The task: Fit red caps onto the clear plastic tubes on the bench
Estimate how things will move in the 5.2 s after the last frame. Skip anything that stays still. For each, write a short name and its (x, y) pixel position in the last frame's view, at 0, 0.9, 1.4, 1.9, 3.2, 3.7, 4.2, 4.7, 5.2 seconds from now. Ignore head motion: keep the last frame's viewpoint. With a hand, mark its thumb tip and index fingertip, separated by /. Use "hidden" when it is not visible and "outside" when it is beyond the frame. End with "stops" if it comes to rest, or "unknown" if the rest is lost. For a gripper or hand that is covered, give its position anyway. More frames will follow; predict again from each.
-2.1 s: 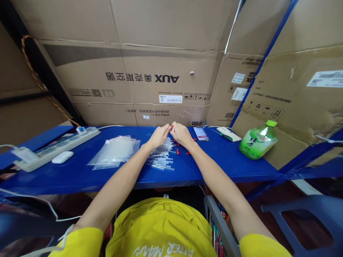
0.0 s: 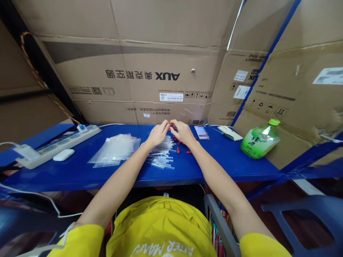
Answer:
left hand: (170, 125)/(170, 128) (171, 127)/(171, 131) (171, 127)/(169, 133) (170, 126)/(168, 133) (170, 127)/(168, 133) (171, 127)/(170, 133) (173, 125)/(168, 132) (175, 121)/(171, 128) (168, 117)/(165, 125)
right hand: (170, 128)/(169, 125) (172, 128)/(171, 128) (172, 128)/(171, 128) (170, 128)/(169, 127) (170, 128)/(171, 128) (171, 128)/(171, 129) (172, 124)/(173, 129) (174, 113)/(179, 122) (206, 98)/(207, 108)

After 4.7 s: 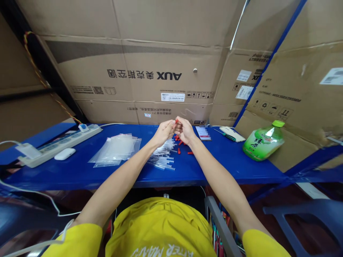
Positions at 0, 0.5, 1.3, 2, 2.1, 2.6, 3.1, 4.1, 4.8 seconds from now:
red cap: (176, 122) (167, 124) (167, 125) (167, 125) (167, 125) (167, 125) (167, 125) (167, 124) (171, 127)
left hand: (177, 121)/(172, 128) (169, 117)/(166, 125) (171, 137)/(169, 137) (162, 126)/(163, 127) (161, 126)/(163, 127) (160, 126)/(162, 127) (165, 128)/(165, 126) (165, 127)/(166, 128) (171, 128)/(170, 134)
right hand: (176, 113)/(180, 122) (208, 98)/(209, 109) (177, 132)/(180, 133) (175, 128)/(175, 127) (175, 129)/(175, 127) (177, 132)/(175, 132) (177, 130)/(173, 129) (178, 141)/(177, 137) (171, 131)/(172, 129)

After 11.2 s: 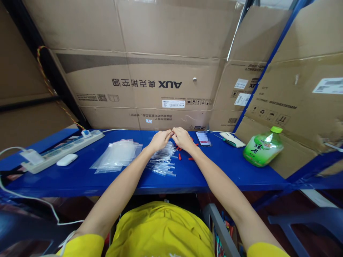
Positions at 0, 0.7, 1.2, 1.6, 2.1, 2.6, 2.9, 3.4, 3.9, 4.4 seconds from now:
right hand: (174, 134)/(173, 136) (174, 134)/(172, 132) (172, 135)/(173, 135) (172, 135)/(173, 136) (173, 129)/(175, 134) (176, 126)/(177, 132) (173, 132)/(173, 133) (173, 134)/(174, 135) (174, 134)/(175, 136) (174, 132)/(176, 136)

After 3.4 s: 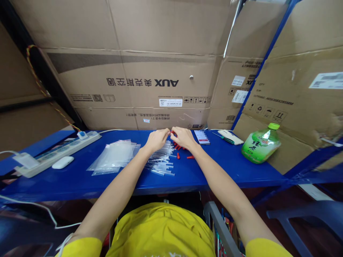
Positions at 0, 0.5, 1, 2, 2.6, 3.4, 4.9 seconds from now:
left hand: (169, 133)/(169, 136) (171, 133)/(170, 135) (172, 131)/(168, 138) (169, 136)/(169, 135) (173, 131)/(170, 137) (170, 140)/(168, 141) (163, 137)/(165, 138)
right hand: (171, 134)/(172, 134) (172, 133)/(173, 135) (172, 131)/(174, 135) (171, 134)/(172, 136) (174, 130)/(174, 133) (179, 134)/(178, 132) (176, 130)/(175, 132)

